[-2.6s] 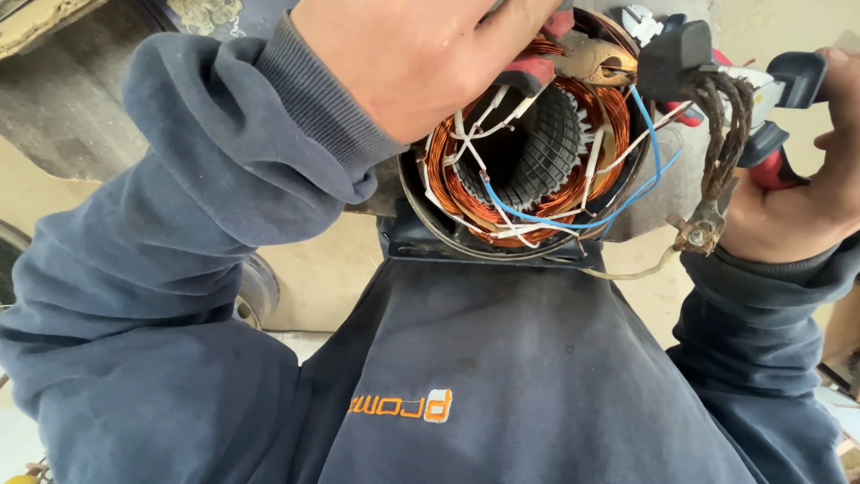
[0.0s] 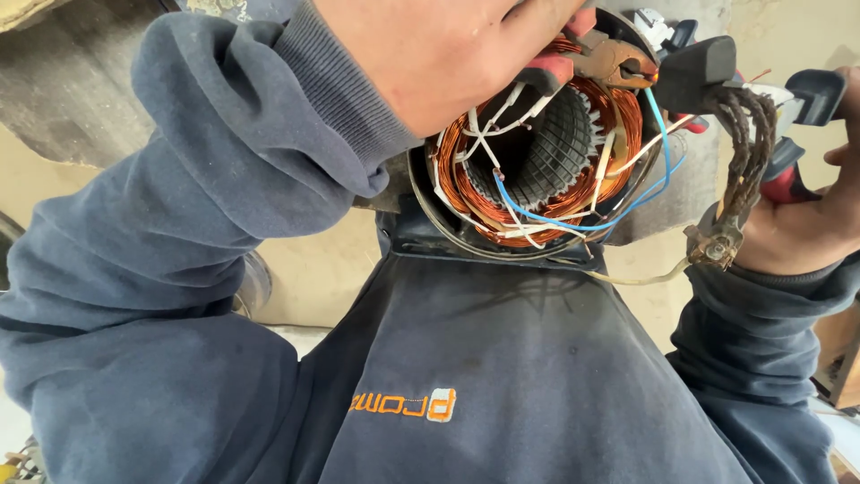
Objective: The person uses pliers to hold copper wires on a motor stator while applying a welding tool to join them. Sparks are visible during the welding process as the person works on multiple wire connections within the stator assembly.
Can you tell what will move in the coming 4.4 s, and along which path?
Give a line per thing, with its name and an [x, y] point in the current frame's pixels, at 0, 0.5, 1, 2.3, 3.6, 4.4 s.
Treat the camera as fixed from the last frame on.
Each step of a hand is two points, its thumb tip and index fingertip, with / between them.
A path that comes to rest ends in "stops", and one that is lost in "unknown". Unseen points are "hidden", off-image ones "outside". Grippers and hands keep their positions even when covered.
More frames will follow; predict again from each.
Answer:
rusty pliers with red and black handles: [583, 58] [585, 57] [587, 56] [383, 99] [482, 348] [642, 294]
pliers with carbon welding electrode and cable: [763, 114] [764, 115] [780, 117] [803, 172] [806, 303] outside
right hand: [721, 173]/[808, 114] [724, 170]/[812, 114] [732, 173]/[817, 120] [806, 175]/outside [774, 299]/[858, 280] outside

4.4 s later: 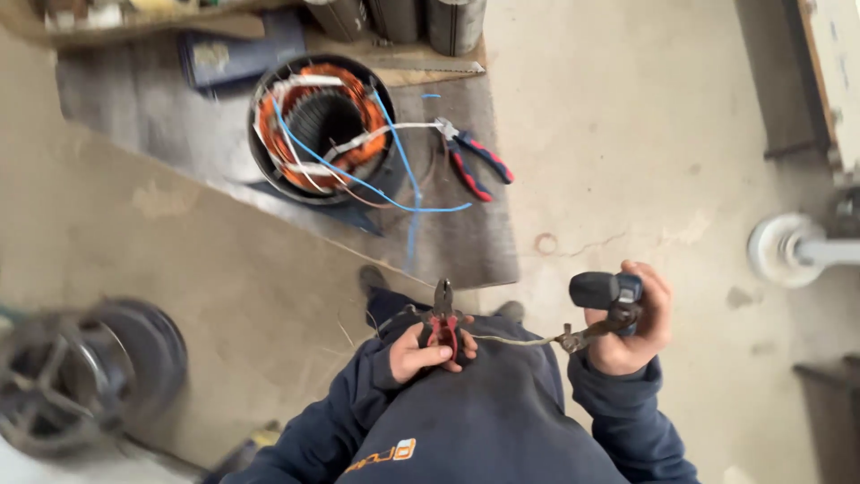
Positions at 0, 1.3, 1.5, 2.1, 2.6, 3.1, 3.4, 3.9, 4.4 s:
rusty pliers with red and black handles: [442, 323] [432, 206] [440, 161] [431, 139] [431, 141] [433, 139] [434, 137] [434, 143] [400, 172]
pliers with carbon welding electrode and cable: [615, 298] [615, 103] [606, 112] [595, 100] [582, 105] [576, 106] [571, 108] [565, 107] [512, 184]
left hand: [445, 351]/[467, 320] [430, 250]/[394, 191] [421, 200]/[391, 143] [412, 165]/[384, 112] [411, 169]/[384, 115] [412, 170]/[388, 116] [414, 167]/[389, 114] [418, 176]/[388, 127] [408, 197]/[375, 164]
right hand: [593, 293]/[632, 267] [583, 125]/[587, 77] [578, 132]/[577, 88] [575, 111]/[568, 78] [568, 117]/[556, 79] [571, 123]/[551, 78] [557, 119]/[546, 80] [561, 120]/[543, 81] [535, 175]/[500, 158]

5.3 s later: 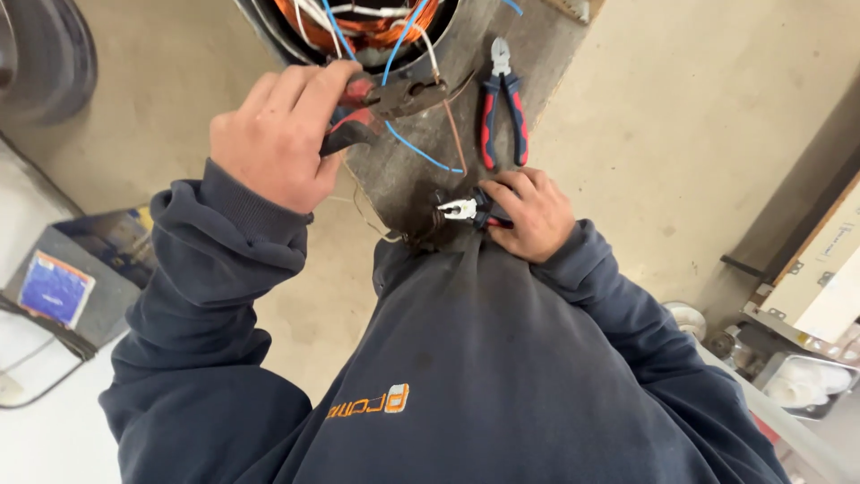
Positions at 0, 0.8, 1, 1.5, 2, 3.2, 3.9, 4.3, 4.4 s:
rusty pliers with red and black handles: [370, 108] [377, 115] [373, 116] [379, 111] [379, 98] [389, 116] [400, 109] stops
pliers with carbon welding electrode and cable: [481, 210] [465, 201] [466, 202] [461, 188] stops
diagonal cutters with red and blue handles: [503, 97] [503, 97] [503, 97] [503, 97] [503, 97] [602, 80] [545, 89] stops
left hand: [342, 138]/[348, 67] [342, 141]/[347, 79] [352, 137]/[348, 72] [360, 131]/[357, 66] [352, 125]/[355, 55] [386, 125]/[364, 54] [379, 116]/[378, 43] [385, 111]/[379, 41] [390, 113]/[378, 43]
right hand: [496, 230]/[483, 183] [469, 223]/[468, 168] [470, 226]/[466, 167] [457, 211]/[467, 158] [451, 209]/[463, 150] [581, 135]/[563, 91] [577, 100]/[540, 37] [572, 95]/[536, 41] [569, 94]/[536, 41]

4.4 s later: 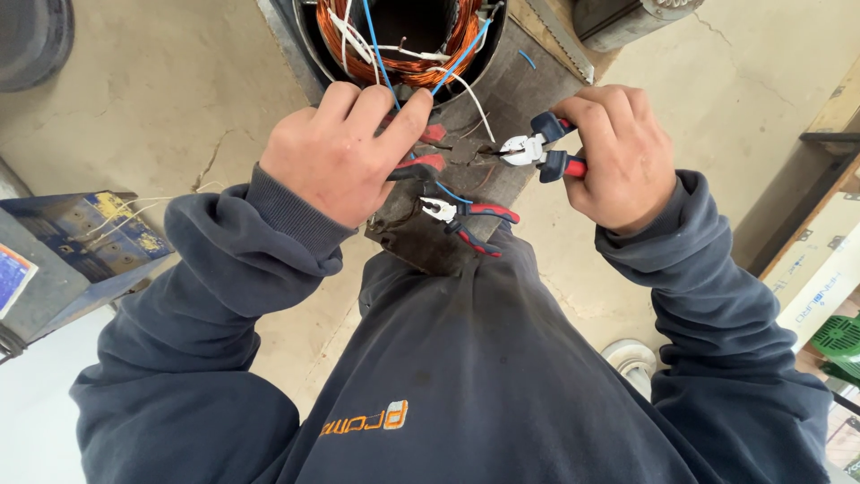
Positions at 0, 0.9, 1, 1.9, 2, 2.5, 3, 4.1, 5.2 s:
rusty pliers with red and black handles: [434, 151] [433, 153] [435, 152] [415, 155] [413, 158] [414, 155] [413, 154] [427, 152] [426, 142]
pliers with carbon welding electrode and cable: [461, 216] [461, 216] [461, 216] [461, 216] [461, 216] [461, 216] [461, 216] [461, 216] [469, 232]
diagonal cutters with red and blue handles: [558, 147] [548, 156] [547, 156] [544, 144] [527, 123] [523, 114] stops
left hand: [422, 153]/[423, 91] [402, 153]/[425, 91] [415, 154]/[426, 92] [383, 148]/[407, 98] [380, 147]/[404, 98] [379, 137]/[400, 98] [386, 137]/[400, 97] [375, 144]/[402, 89] [383, 139]/[417, 91]
right hand: [581, 154]/[560, 106] [553, 164]/[549, 128] [551, 167]/[546, 134] [540, 164]/[555, 125] [528, 148]/[543, 105] [504, 142]/[473, 146] [509, 153]/[471, 145] [532, 235]/[564, 243] [477, 250]/[487, 216]

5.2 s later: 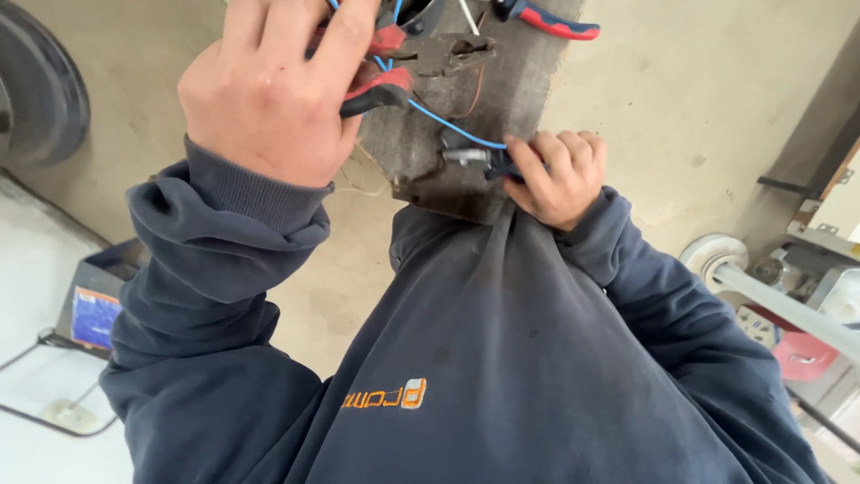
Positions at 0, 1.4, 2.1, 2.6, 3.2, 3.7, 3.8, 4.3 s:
rusty pliers with red and black handles: [400, 60] [411, 70] [416, 66] stops
pliers with carbon welding electrode and cable: [494, 161] [589, 50] [593, 49] [589, 46] stops
left hand: [353, 74]/outside [376, 65]/outside [364, 57]/outside [348, 63]/outside [360, 56]/outside [356, 61]/outside [355, 65]/outside [362, 56]/outside
right hand: [509, 179]/[510, 136] [567, 123]/[605, 30] [568, 124]/[606, 33] [564, 122]/[603, 31] stops

